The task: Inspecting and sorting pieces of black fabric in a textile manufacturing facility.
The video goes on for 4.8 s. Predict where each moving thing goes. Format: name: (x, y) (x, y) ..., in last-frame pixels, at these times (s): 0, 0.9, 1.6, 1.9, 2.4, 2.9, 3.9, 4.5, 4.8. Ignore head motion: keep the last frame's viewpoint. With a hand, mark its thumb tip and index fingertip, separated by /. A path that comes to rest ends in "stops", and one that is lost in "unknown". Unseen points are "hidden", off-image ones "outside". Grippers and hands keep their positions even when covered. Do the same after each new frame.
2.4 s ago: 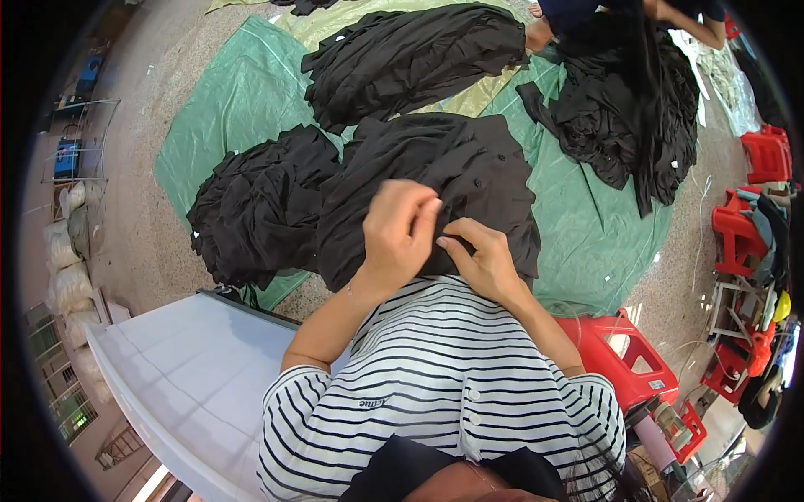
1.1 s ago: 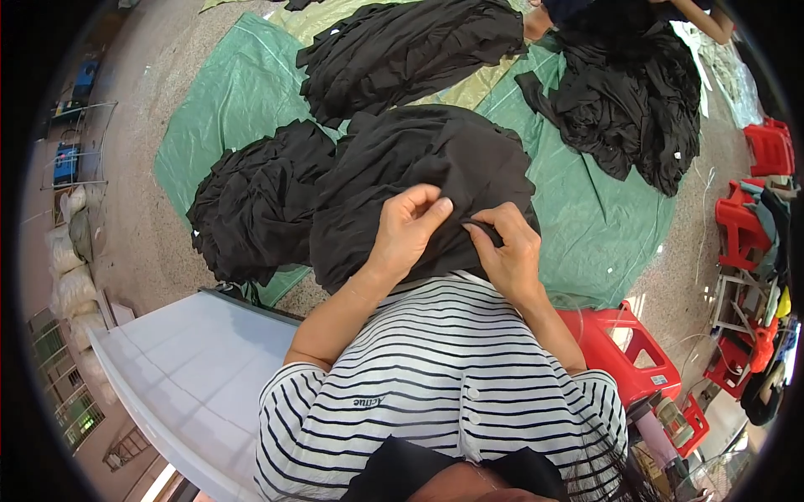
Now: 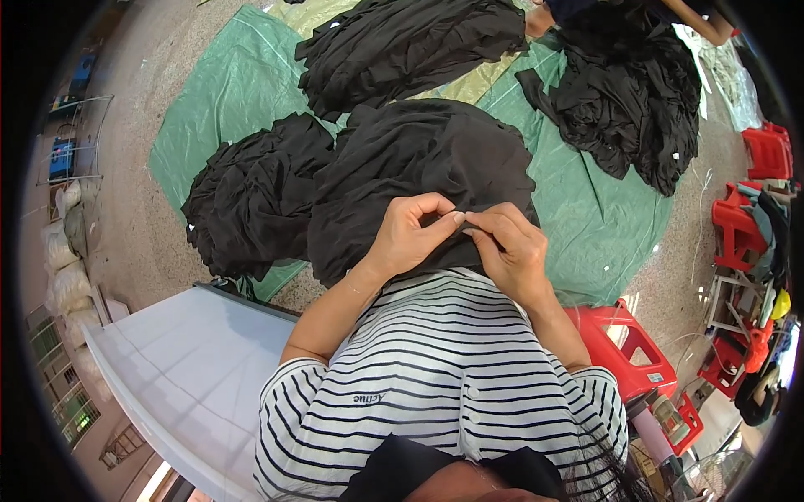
left hand: (460, 219)/(456, 224) (454, 229)/(453, 229) (433, 196)/(433, 207) (449, 221)/(447, 228) (453, 242)/(449, 234) (448, 238)/(445, 235) (466, 208)/(465, 209) (435, 184)/(439, 190) (449, 202)/(436, 215)
right hand: (475, 229)/(475, 217) (466, 225)/(465, 227) (449, 254)/(456, 244) (467, 236)/(468, 225) (470, 241)/(469, 229) (461, 226)/(459, 229) (468, 238)/(475, 227) (470, 237)/(470, 229) (477, 240)/(478, 232)

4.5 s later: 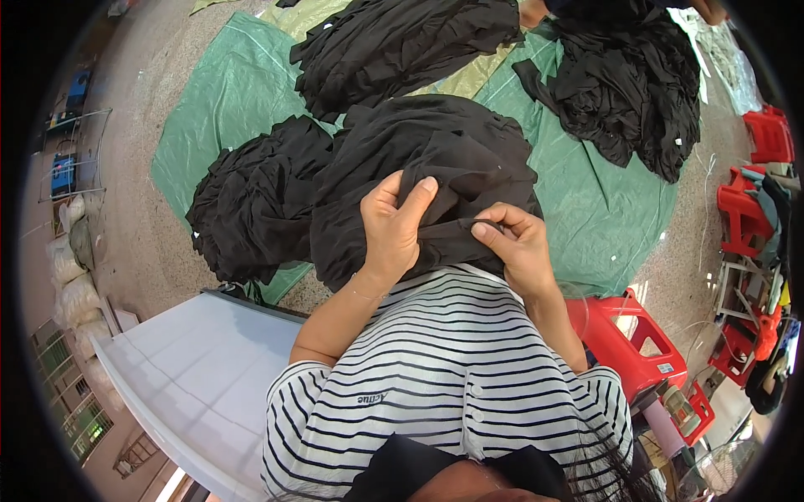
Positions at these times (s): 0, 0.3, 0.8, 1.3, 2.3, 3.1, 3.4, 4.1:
black button-up shirt: (433, 183) (432, 183) (428, 184) (427, 185) (429, 185) (427, 187) (427, 189) (427, 199)
left hand: (432, 181)/(437, 186) (448, 198)/(436, 212) (455, 217)/(458, 221) (457, 226)/(458, 231) (451, 221)/(453, 221) (454, 240)/(448, 238) (449, 236)/(446, 234) (467, 276)/(453, 194)
right hand: (471, 232)/(471, 224) (477, 236)/(478, 228) (474, 232)/(475, 219) (471, 235)/(472, 225) (467, 240)/(470, 228) (471, 240)/(469, 228) (472, 238)/(470, 226) (528, 285)/(529, 249)

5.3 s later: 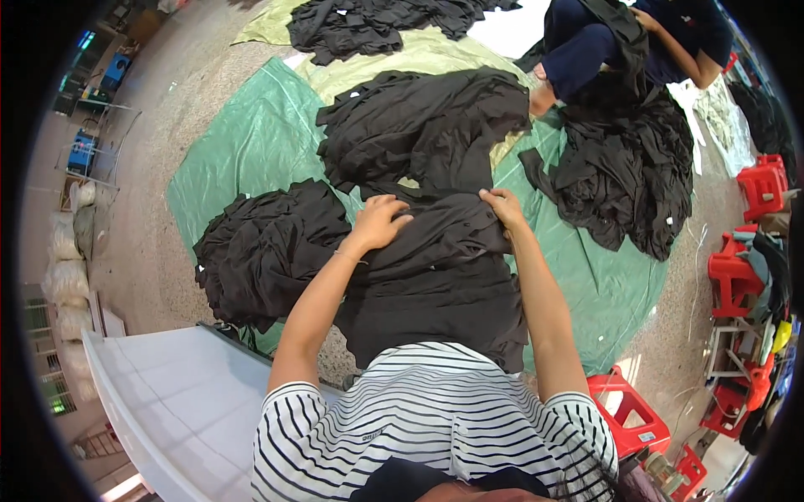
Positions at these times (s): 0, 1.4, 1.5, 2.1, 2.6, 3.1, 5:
black button-up shirt: (433, 228) (437, 248) (459, 208) stops
black button-up shirt: (433, 307) (433, 307) (433, 307) (427, 306) (451, 264) (415, 269) (419, 276)
left hand: (409, 220)/(404, 207) (366, 196)/(358, 179) (385, 235)/(381, 224) (387, 299)/(379, 284) (427, 257)/(363, 195) (273, 262)/(265, 253) (475, 262)/(471, 259)
right hand: (482, 190)/(484, 198) (579, 227)/(589, 213) (534, 262)/(545, 233) (482, 293)/(462, 266) (523, 193)/(524, 185) (751, 173)/(725, 141) (480, 286)/(484, 278)

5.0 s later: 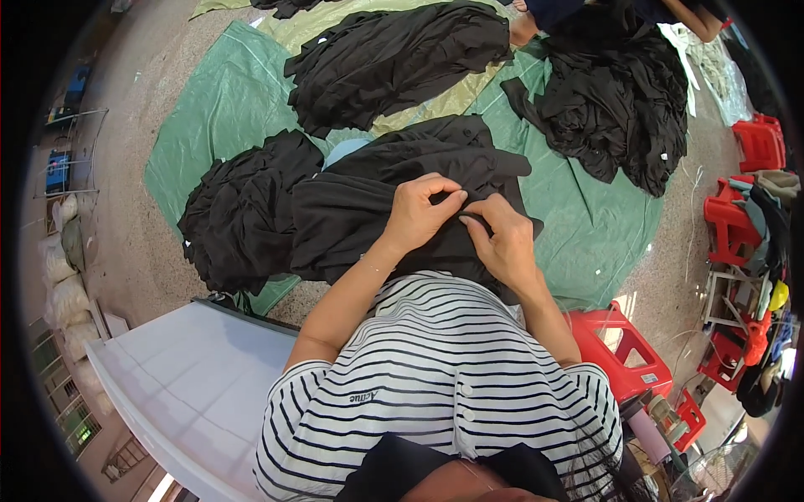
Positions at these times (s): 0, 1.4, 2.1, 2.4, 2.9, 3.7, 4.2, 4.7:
left hand: (462, 194)/(457, 191) (448, 221)/(449, 222) (462, 200)/(462, 212) (458, 208)/(463, 213) (452, 216)/(455, 221) (452, 240)/(453, 233) (451, 244)/(450, 240) (454, 226)/(437, 245)
right hand: (469, 219)/(472, 211) (460, 213)/(455, 212) (446, 248)/(452, 240) (473, 242)/(477, 235) (471, 230)/(472, 220) (469, 241)/(466, 230) (463, 240)/(461, 239) (458, 263)/(462, 259)

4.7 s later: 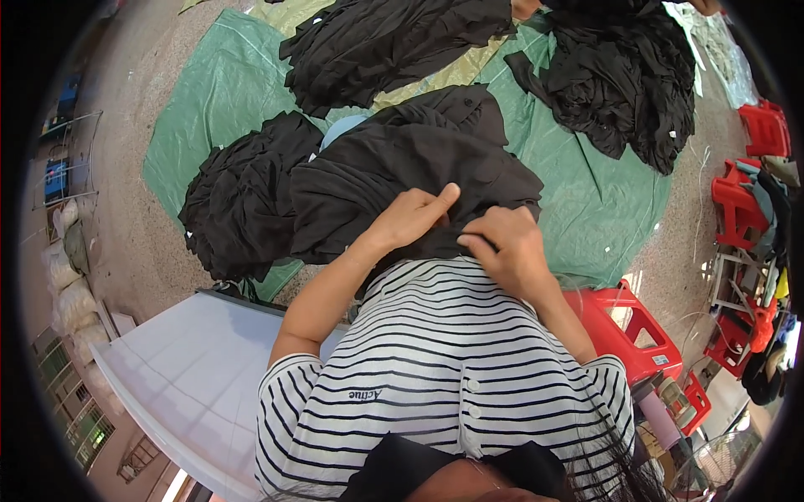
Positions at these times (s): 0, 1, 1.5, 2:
left hand: (461, 200)/(444, 220) (467, 180)/(470, 184) (457, 201)/(462, 201) (461, 207)/(456, 214)
right hand: (467, 239)/(471, 234) (466, 226)/(468, 218) (481, 214)/(481, 206) (474, 223)/(474, 209)

